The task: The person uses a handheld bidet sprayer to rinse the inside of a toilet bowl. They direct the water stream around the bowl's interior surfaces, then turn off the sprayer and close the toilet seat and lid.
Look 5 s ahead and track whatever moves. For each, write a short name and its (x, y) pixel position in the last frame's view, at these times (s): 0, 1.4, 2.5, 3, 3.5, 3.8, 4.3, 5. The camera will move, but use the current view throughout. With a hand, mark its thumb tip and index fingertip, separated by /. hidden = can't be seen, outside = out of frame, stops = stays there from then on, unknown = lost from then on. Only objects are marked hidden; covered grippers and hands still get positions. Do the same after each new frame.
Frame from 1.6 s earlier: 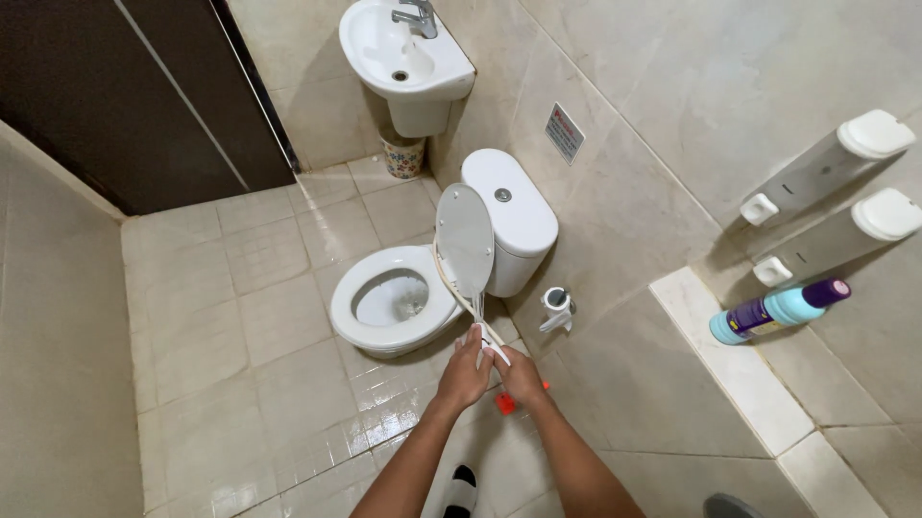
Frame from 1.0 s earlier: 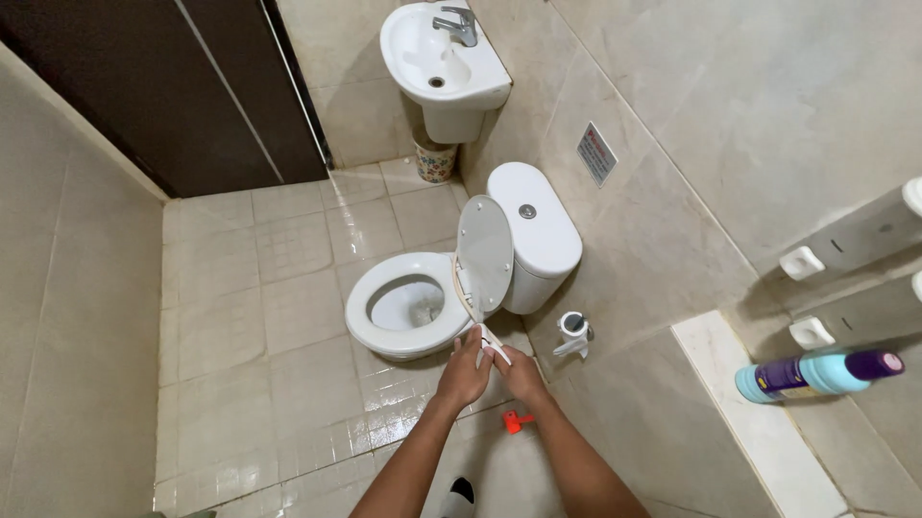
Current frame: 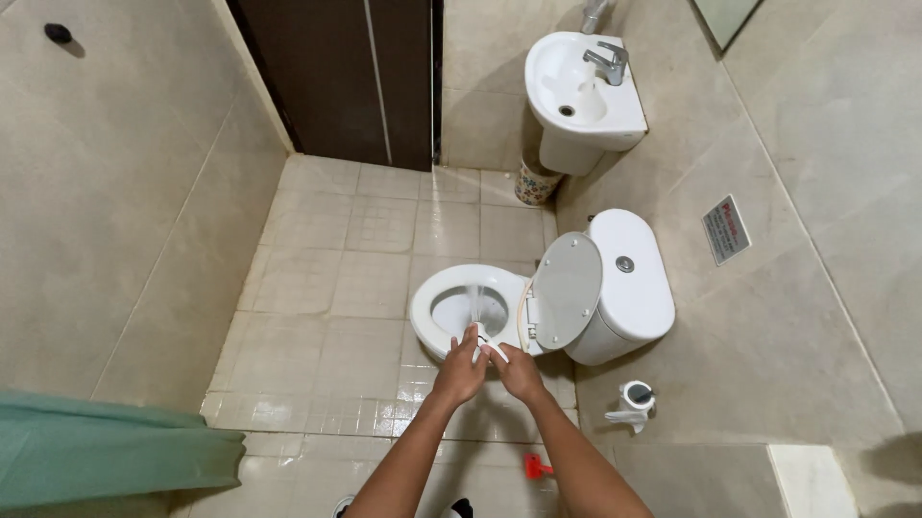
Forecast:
white handheld bidet sprayer: (488, 344) (441, 348) (496, 390) (522, 391) (493, 392) (465, 382) (449, 370) (500, 370)
left hand: (486, 347)/(475, 324) (438, 355)/(426, 329) (492, 400)/(485, 370) (520, 401)/(511, 371) (490, 401)/(479, 372) (463, 392)/(448, 363) (444, 380)/(430, 351) (497, 383)/(484, 350)
right hand: (486, 349)/(495, 361) (439, 352)/(448, 360) (489, 397)/(501, 406) (517, 397)/(524, 406) (487, 398)/(491, 403) (459, 389)/(463, 392) (444, 376)/(448, 380) (494, 378)/(503, 381)

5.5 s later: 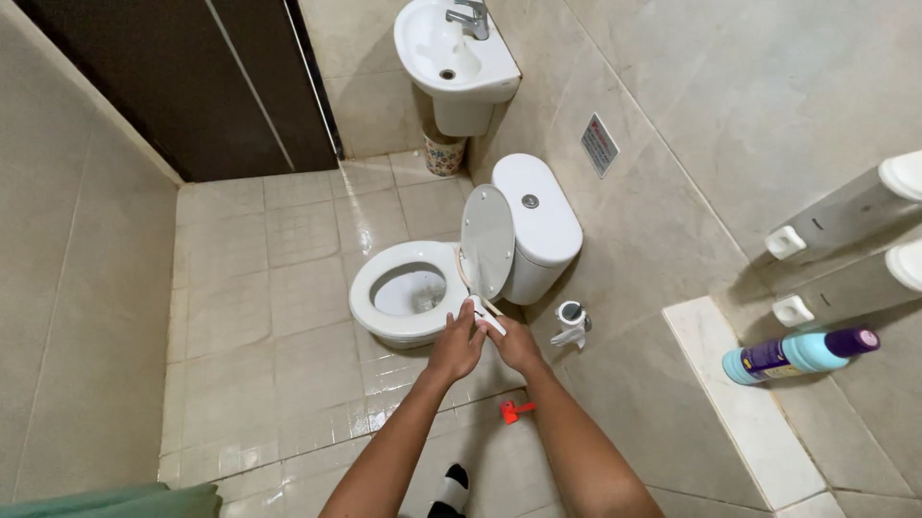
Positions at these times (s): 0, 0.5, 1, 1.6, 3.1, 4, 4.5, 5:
white handheld bidet sprayer: (486, 315) (483, 321) (440, 312) (377, 318) (433, 336) stops
left hand: (484, 326)/(469, 299) (481, 333)/(466, 307) (439, 324)/(421, 302) (377, 329)/(357, 312) (432, 348)/(413, 329) (432, 346)/(416, 327) (436, 364)/(416, 326) (428, 367)/(415, 323)
right hand: (481, 324)/(488, 327) (478, 329)/(484, 333) (436, 321)/(445, 323) (375, 326)/(385, 326) (429, 344)/(441, 348) (432, 345)/(445, 349) (426, 344)/(440, 343) (421, 340)/(435, 338)

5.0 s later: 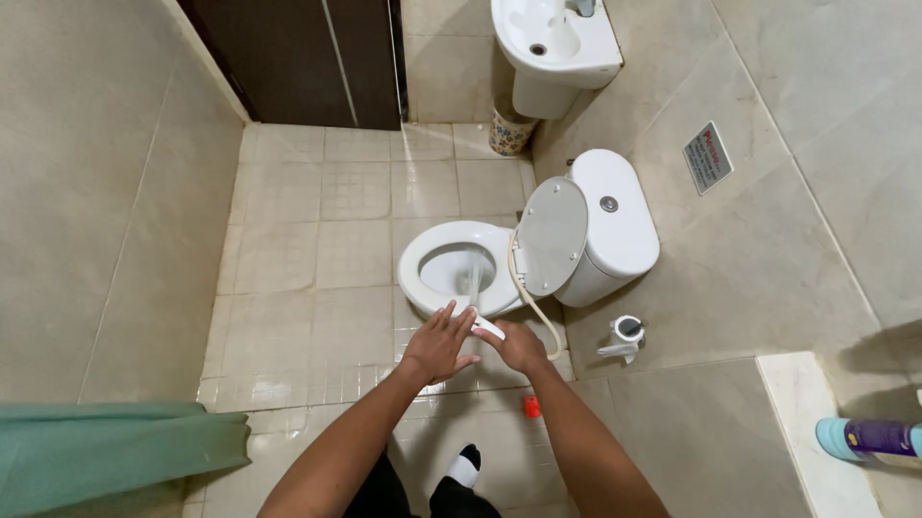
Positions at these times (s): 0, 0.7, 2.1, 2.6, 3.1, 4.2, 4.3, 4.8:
white handheld bidet sprayer: (486, 325) (450, 311) (489, 327) (468, 310) (463, 307) (513, 346) (519, 351) (537, 364)
left hand: (478, 360)/(471, 312) (435, 335)/(441, 295) (470, 344)/(485, 306) (450, 329)/(463, 292) (443, 326)/(457, 288) (504, 355)/(516, 320) (509, 362)/(522, 327) (530, 383)/(546, 347)
right hand: (476, 332)/(487, 330) (437, 313)/(453, 316) (477, 328)/(490, 347) (455, 312)/(472, 322) (450, 312)/(467, 323) (506, 358)/(508, 359) (508, 363)/(511, 360) (526, 377)/(525, 369)

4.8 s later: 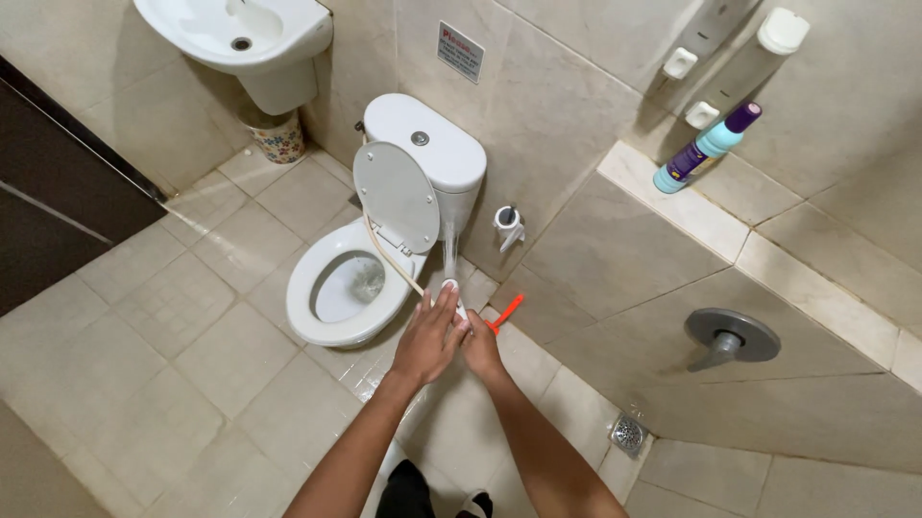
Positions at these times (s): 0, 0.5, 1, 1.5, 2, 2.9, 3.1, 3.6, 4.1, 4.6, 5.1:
white handheld bidet sprayer: (458, 305) (453, 323) (450, 331) (449, 334) (441, 339) (376, 373) (361, 377) (374, 358) (378, 325) (355, 319) (366, 316)
left hand: (465, 324)/(453, 288) (464, 340)/(446, 305) (462, 351)/(443, 315) (460, 353)/(440, 319) (449, 358)/(428, 326) (382, 396)/(353, 368) (365, 398)/(337, 374) (374, 375)/(351, 354) (378, 337)/(359, 316) (353, 329)/(333, 309) (370, 323)/(341, 313)
right hand: (459, 320)/(453, 315) (449, 336)/(442, 335) (448, 345)/(442, 342) (453, 342)/(440, 342) (446, 351)/(438, 347) (378, 383)/(385, 379) (362, 387)/(374, 383) (374, 367)/(391, 369) (377, 333)/(392, 337) (354, 327)/(365, 327) (370, 323)/(371, 322)

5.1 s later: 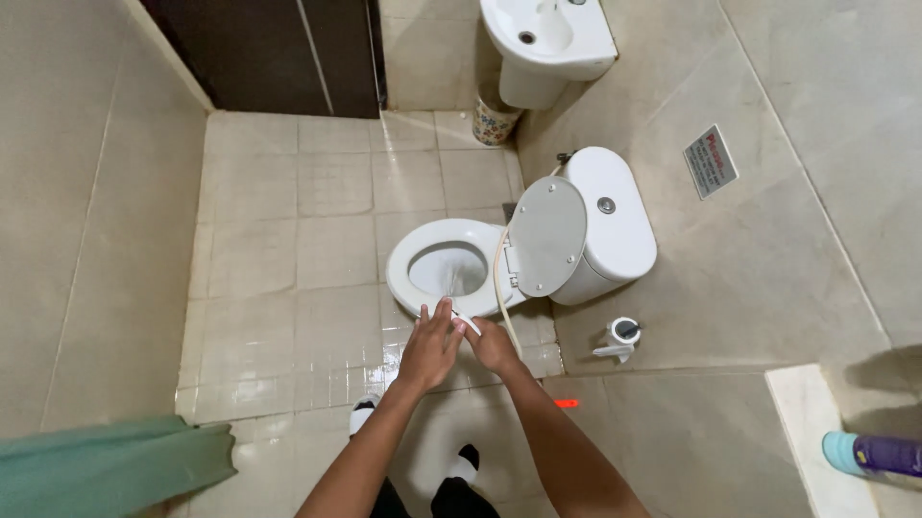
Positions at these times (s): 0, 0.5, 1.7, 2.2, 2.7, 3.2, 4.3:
white handheld bidet sprayer: (462, 318) (474, 336) (510, 350) (481, 346) (448, 340) (456, 330) (538, 326)
left hand: (462, 329)/(447, 300) (480, 352)/(458, 324) (518, 367)/(496, 338) (487, 366)/(465, 336) (454, 358)/(429, 331) (462, 347)/(438, 319) (545, 342)/(526, 311)
right hand: (460, 325)/(460, 324) (473, 344)/(470, 342) (510, 358)/(502, 352) (478, 355)/(479, 355) (446, 348)/(449, 347) (457, 338)/(453, 333) (536, 336)/(529, 327)

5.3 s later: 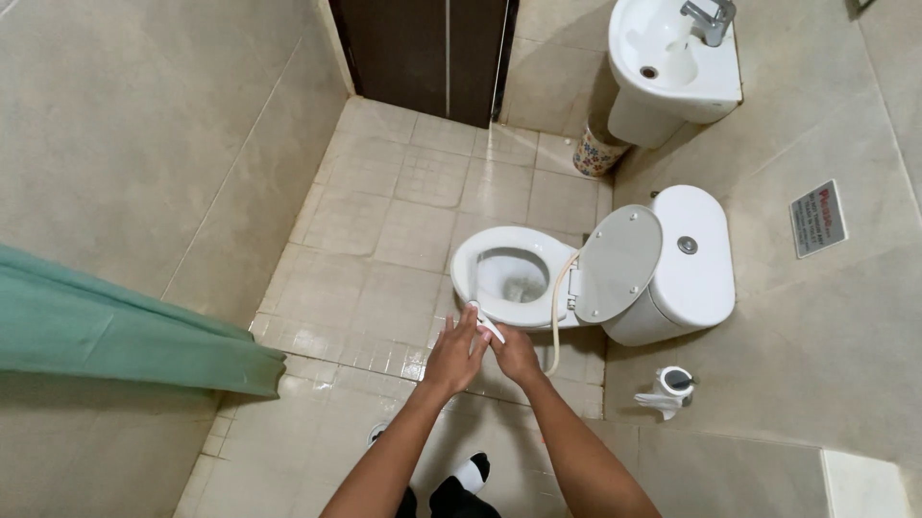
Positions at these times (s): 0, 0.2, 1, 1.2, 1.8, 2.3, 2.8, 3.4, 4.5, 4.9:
white handheld bidet sprayer: (487, 322) (476, 330) (512, 383) (526, 390) (547, 378) (572, 358) (602, 339) (606, 333) (550, 172) (522, 134)
left hand: (488, 336)/(473, 306) (478, 344)/(463, 316) (506, 395)/(501, 365) (518, 402)/(515, 370) (540, 395)/(535, 358) (568, 374)/(560, 338) (600, 355)/(590, 321) (597, 332)/(595, 300) (552, 185)/(547, 169) (525, 147)/(523, 130)
right hand: (486, 332)/(481, 327) (476, 341)/(471, 336) (504, 387)/(518, 402) (517, 394)/(530, 411) (536, 384)/(550, 398) (562, 364)/(576, 377) (597, 346)/(603, 353) (598, 341)/(610, 329) (561, 184)/(561, 145) (528, 140)/(527, 114)

